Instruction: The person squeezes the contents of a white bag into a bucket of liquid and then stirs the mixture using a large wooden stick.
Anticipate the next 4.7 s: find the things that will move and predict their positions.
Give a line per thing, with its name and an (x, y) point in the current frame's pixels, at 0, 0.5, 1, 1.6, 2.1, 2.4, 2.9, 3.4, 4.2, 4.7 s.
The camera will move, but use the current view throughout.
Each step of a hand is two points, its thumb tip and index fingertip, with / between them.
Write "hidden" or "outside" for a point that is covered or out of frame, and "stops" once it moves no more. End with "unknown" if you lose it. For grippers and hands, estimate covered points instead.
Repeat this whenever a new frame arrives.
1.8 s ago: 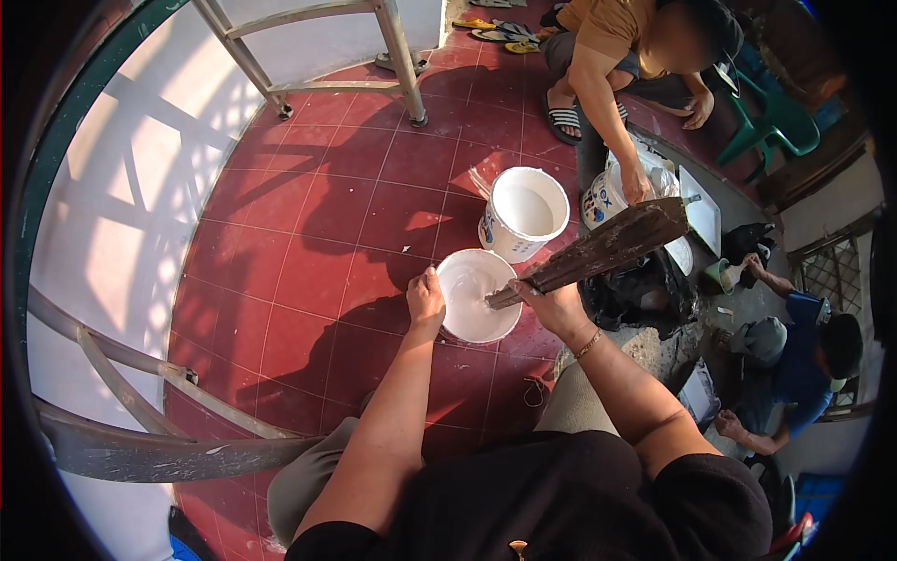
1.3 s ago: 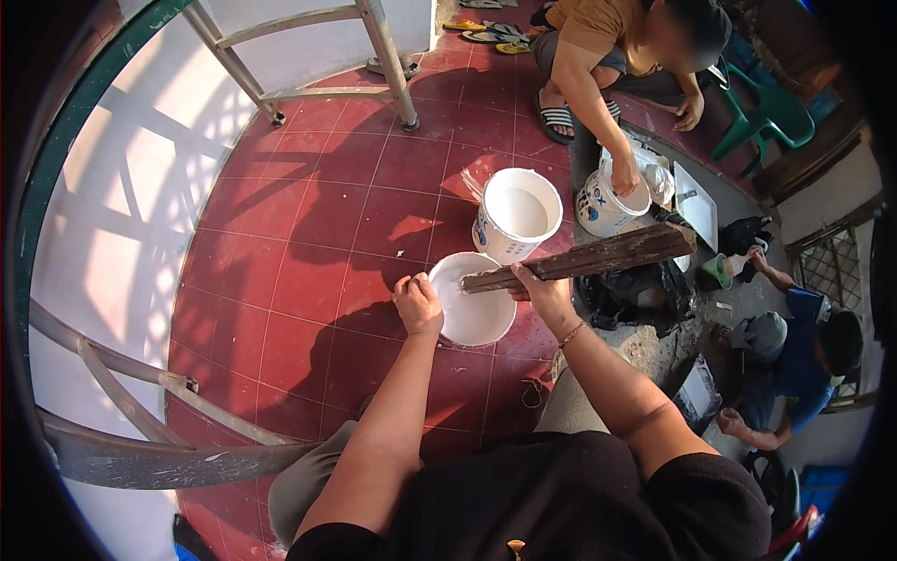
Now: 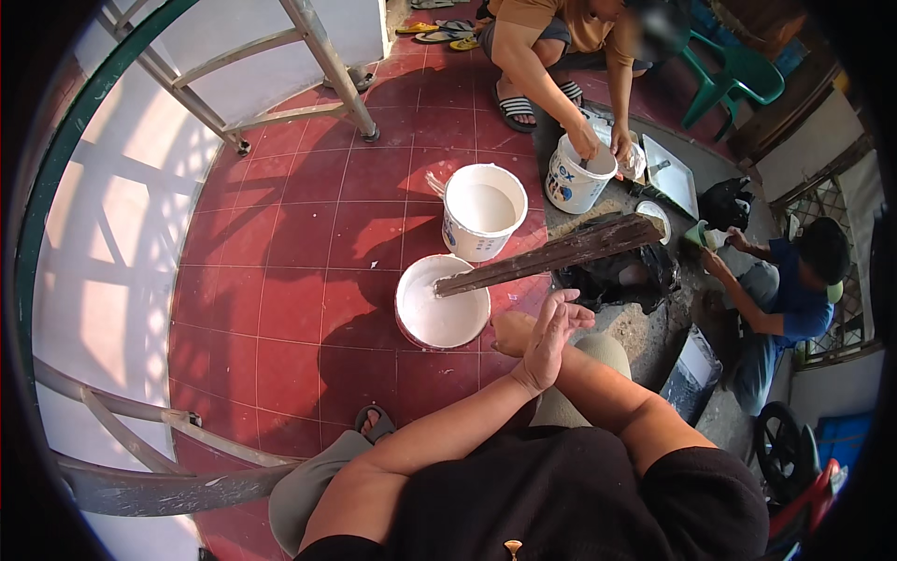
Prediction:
large dark wooden stick: (549, 257) (549, 257) (541, 250) (519, 251) (521, 239) (511, 250) (507, 252) (503, 240) (522, 244) (517, 250)
left hand: (557, 303)/(577, 297) (433, 263)/(431, 246) (371, 283)/(370, 294) (385, 289)/(371, 296) stops
right hand: (507, 362)/(508, 356) (503, 342)/(504, 332) (480, 269)/(487, 260) (466, 296)/(472, 293) (471, 286)/(474, 276) (451, 280)/(456, 276) (449, 288)/(454, 285) (451, 291)/(457, 289) (464, 272)/(468, 270) (452, 278)/(457, 273)

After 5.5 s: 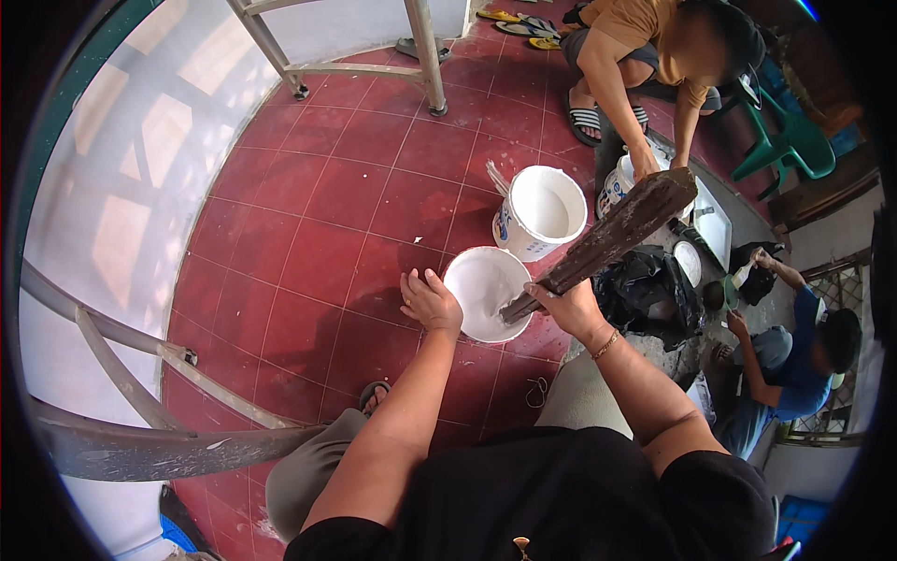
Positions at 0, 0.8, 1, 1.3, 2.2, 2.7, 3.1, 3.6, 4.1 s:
large dark wooden stick: (598, 245) (596, 274) (613, 263) (593, 274) (608, 270) (623, 284) (646, 286) (670, 288) (667, 289)
right hand: (528, 287)/(536, 285) (514, 276)/(519, 276) (534, 278)/(544, 275) (513, 284)/(517, 282) (542, 286)/(543, 287) (598, 275)/(591, 278) (642, 275)/(634, 272) (653, 283)/(650, 269) (613, 298)/(614, 278)

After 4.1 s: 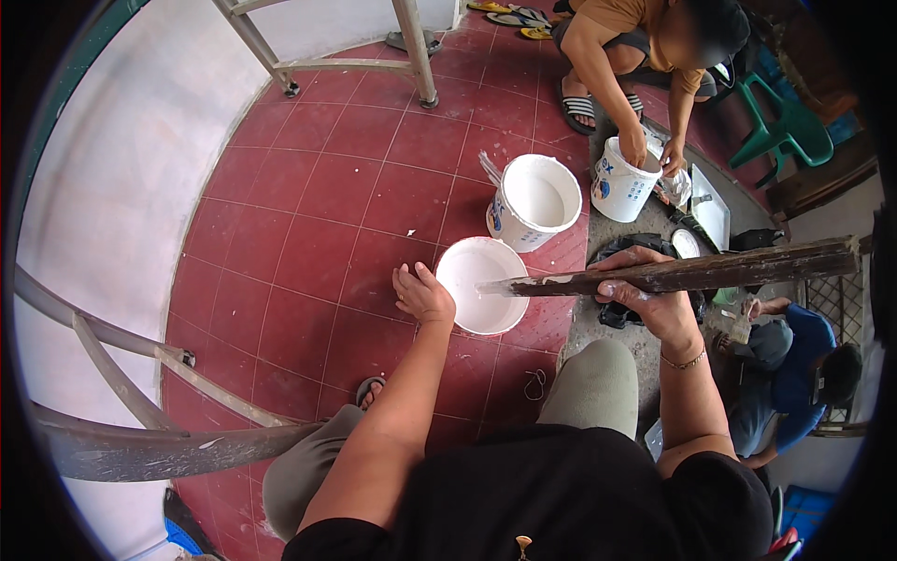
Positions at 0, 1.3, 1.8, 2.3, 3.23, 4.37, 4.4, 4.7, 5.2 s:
large dark wooden stick: (662, 276) (577, 244) (580, 243) (597, 222) (588, 225) (671, 259) (671, 259) (671, 256) (657, 257)
right hand: (606, 286)/(607, 266) (494, 276)/(498, 266) (499, 266)/(504, 254) (516, 252)/(519, 244) (524, 270)/(524, 265) (672, 260)/(671, 241) (672, 260)/(671, 241) (664, 258)/(664, 238) (595, 269)/(595, 259)

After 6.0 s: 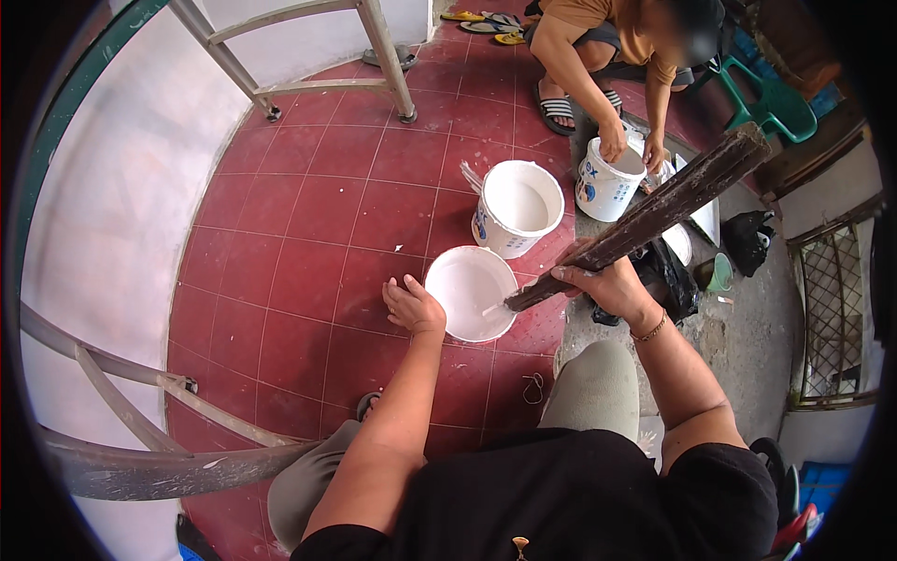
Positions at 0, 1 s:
large dark wooden stick: (634, 227) (673, 252)
white bucket of pinkish-white paint: (471, 295) (558, 297)
left hand: (407, 273)/(390, 281) (508, 268)/(494, 284)
right hand: (559, 269)/(562, 264) (606, 275)/(611, 275)

